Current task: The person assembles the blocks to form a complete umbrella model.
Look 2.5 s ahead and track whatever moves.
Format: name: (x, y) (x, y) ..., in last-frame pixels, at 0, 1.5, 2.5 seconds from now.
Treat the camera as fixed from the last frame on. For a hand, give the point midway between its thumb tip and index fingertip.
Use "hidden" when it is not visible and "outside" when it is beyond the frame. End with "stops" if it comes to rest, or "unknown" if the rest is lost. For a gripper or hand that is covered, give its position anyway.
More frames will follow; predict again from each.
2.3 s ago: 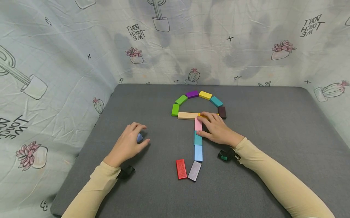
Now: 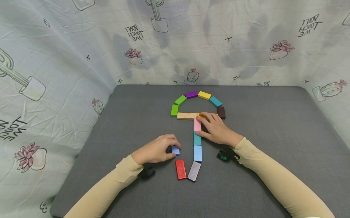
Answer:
left hand: (176, 153) (180, 157) (179, 109)

